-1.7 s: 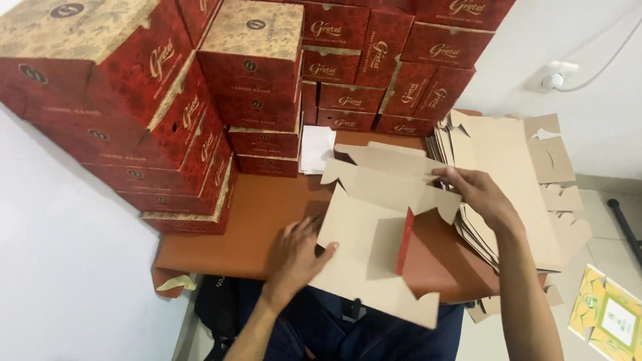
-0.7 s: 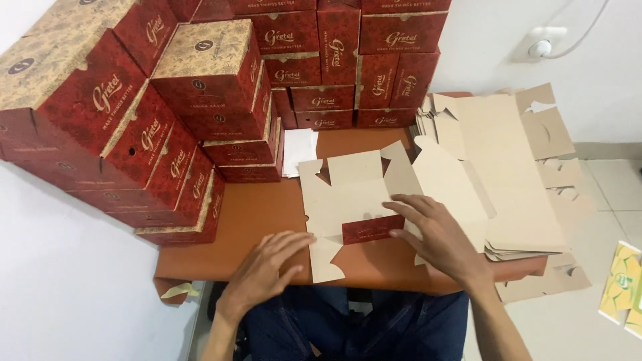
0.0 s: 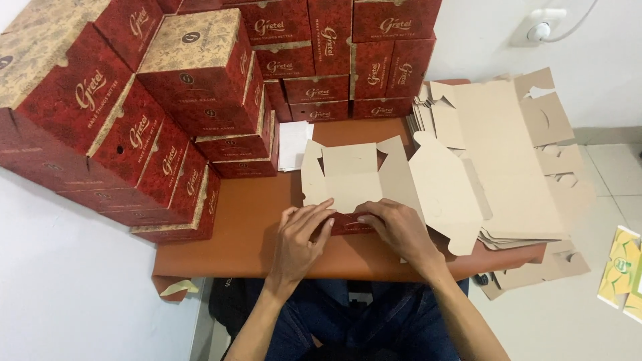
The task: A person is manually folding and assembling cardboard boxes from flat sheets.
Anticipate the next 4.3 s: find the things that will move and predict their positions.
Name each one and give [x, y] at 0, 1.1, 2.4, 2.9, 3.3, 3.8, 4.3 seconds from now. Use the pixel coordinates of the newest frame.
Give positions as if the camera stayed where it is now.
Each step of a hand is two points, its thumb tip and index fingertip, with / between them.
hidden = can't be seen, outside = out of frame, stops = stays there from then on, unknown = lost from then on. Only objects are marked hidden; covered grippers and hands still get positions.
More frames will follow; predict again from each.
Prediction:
red and tan cardboard box: [373, 191] [374, 192] [366, 190] [366, 189] [366, 187] [357, 206] [366, 245]
left hand: [333, 219]/[336, 211] [349, 229]/[350, 223] [350, 229]/[351, 223] [351, 229]/[351, 224] [350, 230]/[351, 223] [383, 289]/[377, 256] [313, 242]/[301, 214]
right hand: [364, 219]/[359, 216] [414, 227]/[407, 216] [375, 225]/[377, 221] [371, 228]/[372, 223] [370, 230]/[369, 219] [385, 245]/[390, 236] [412, 208]/[407, 200]

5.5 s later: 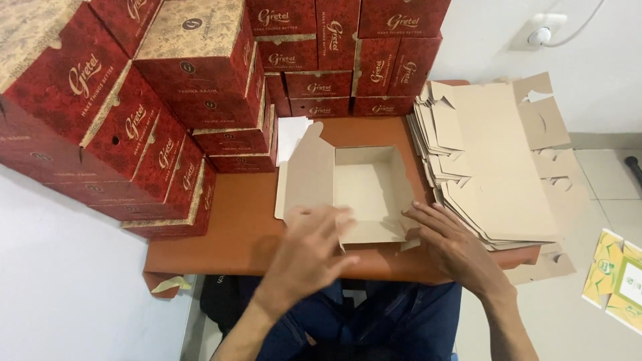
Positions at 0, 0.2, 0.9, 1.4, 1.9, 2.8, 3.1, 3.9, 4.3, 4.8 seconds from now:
red and tan cardboard box: [356, 196] [357, 196] [361, 185] [360, 180] [357, 182] [359, 180] [359, 178] [370, 196] [366, 202] [365, 197]
left hand: [358, 260]/[357, 221] [364, 253]/[371, 233] [369, 211]/[361, 211] [368, 219]/[366, 210] [342, 242]/[353, 237] [368, 214]/[366, 209] [372, 220]/[370, 212] [352, 229]/[352, 231] [316, 202]/[337, 202] [309, 149]/[301, 135]
right hand: [433, 237]/[417, 236] [423, 246]/[417, 243] [401, 206]/[406, 203] [388, 214]/[392, 204] [388, 210]/[389, 204] [386, 213]/[388, 207] [386, 214]/[387, 205] [416, 183]/[414, 175] [400, 213]/[404, 206] [411, 154]/[417, 141]

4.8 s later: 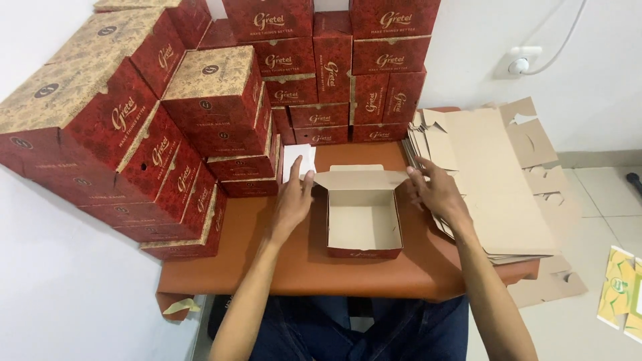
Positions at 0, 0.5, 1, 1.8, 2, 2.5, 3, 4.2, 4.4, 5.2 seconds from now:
red and tan cardboard box: [363, 215] [368, 198] [365, 209] [370, 214] [370, 214] [367, 213] [366, 213] [367, 212] [367, 213] [344, 212]
left hand: [310, 171]/[302, 158] [321, 154]/[305, 137] [334, 200]/[328, 162] [331, 231]/[335, 195] [330, 235]/[335, 199] [335, 233]/[344, 210] [334, 234]/[346, 218] [350, 244]/[335, 202] [355, 242]/[339, 198] [330, 265]/[326, 232]
right hand: [404, 173]/[410, 161] [413, 156]/[415, 135] [409, 201]/[418, 155] [404, 223]/[393, 185] [406, 231]/[396, 192] [399, 234]/[386, 211] [393, 235]/[381, 226] [383, 243]/[380, 210] [375, 246]/[374, 203] [364, 242]/[361, 209]

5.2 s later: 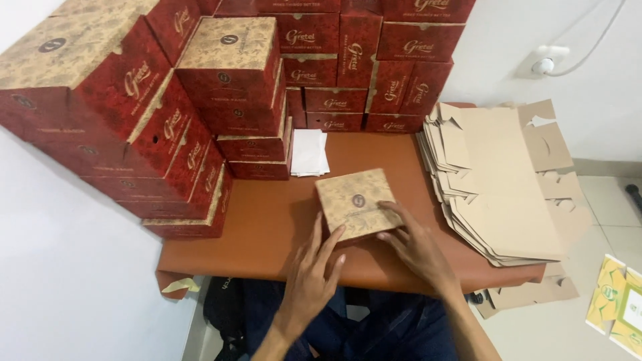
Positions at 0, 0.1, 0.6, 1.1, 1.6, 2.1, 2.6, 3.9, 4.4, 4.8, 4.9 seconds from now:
red and tan cardboard box: [357, 206] [332, 205] [259, 197] stops
left hand: [344, 260]/[342, 225] [333, 269]/[328, 236] [309, 259]/[279, 225] [303, 268]/[269, 238] [311, 335]/[294, 306] [318, 345]/[314, 329] [310, 357]/[311, 345] outside/[315, 348] outside/[319, 347] [322, 354]/[322, 343] [322, 355]/[322, 344]
right hand: [379, 238]/[379, 205] [363, 231]/[357, 202] [297, 228]/[286, 192] [302, 249]/[298, 219] [357, 339]/[353, 331] [347, 344]/[362, 343] outside/[363, 357] outside outside stops

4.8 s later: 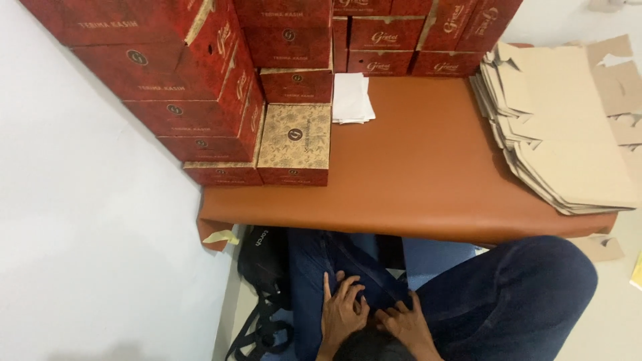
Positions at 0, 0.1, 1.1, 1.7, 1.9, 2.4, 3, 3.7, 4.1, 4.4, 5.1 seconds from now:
flat die-cut cardboard sheet: [570, 124] [570, 124] [570, 124] [581, 118] [586, 121] [570, 93] [479, 148] [423, 146] [422, 161] [420, 155] [421, 150]
left hand: [363, 299]/[361, 289] [363, 299]/[361, 290] [378, 293]/[379, 286] [367, 299]/[368, 291] [369, 301]/[370, 290] [359, 296]/[359, 289] [356, 287]/[357, 284] [357, 286]/[360, 279] [354, 265]/[354, 256] [384, 215]/[374, 203] [391, 200]/[376, 188]
right hand: [381, 325]/[383, 316] [378, 325]/[382, 320] [471, 289]/[472, 279] [555, 182]/[577, 161] [571, 184]/[577, 173] outside [460, 218]/[458, 204] [392, 222]/[393, 195] [491, 217]/[516, 186] [475, 207]/[511, 170] [461, 195]/[458, 185]

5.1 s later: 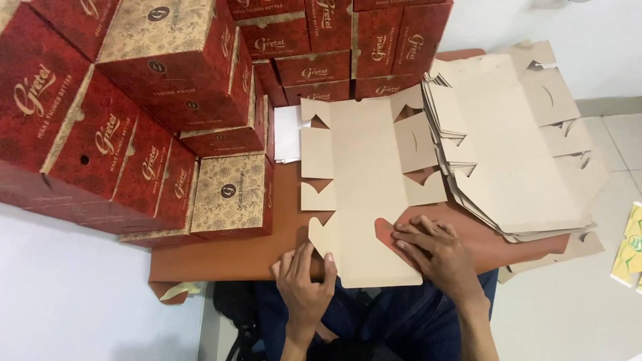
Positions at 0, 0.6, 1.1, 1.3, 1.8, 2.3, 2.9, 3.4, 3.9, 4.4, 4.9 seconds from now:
flat die-cut cardboard sheet: [369, 185] [371, 185] [368, 188] [370, 189] [365, 187] [361, 187] [358, 187] [355, 185] [356, 186] stops
left hand: [329, 257]/[314, 244] [384, 272]/[362, 234] [359, 263]/[345, 222] [337, 258]/[317, 218] [367, 292]/[353, 254] [358, 272]/[350, 255] [351, 270]/[351, 247] [352, 271]/[351, 247] [325, 233]/[295, 205] [363, 233]/[344, 206] [354, 235]/[343, 198]
right hand: [398, 246]/[396, 233] [397, 255]/[398, 238] [391, 271]/[400, 226] [421, 254]/[436, 212] [392, 283]/[392, 247] [382, 276]/[390, 248] [400, 238]/[411, 210] [375, 222]/[373, 197] [374, 225]/[373, 204] [373, 226]/[372, 207] [379, 227]/[375, 204]

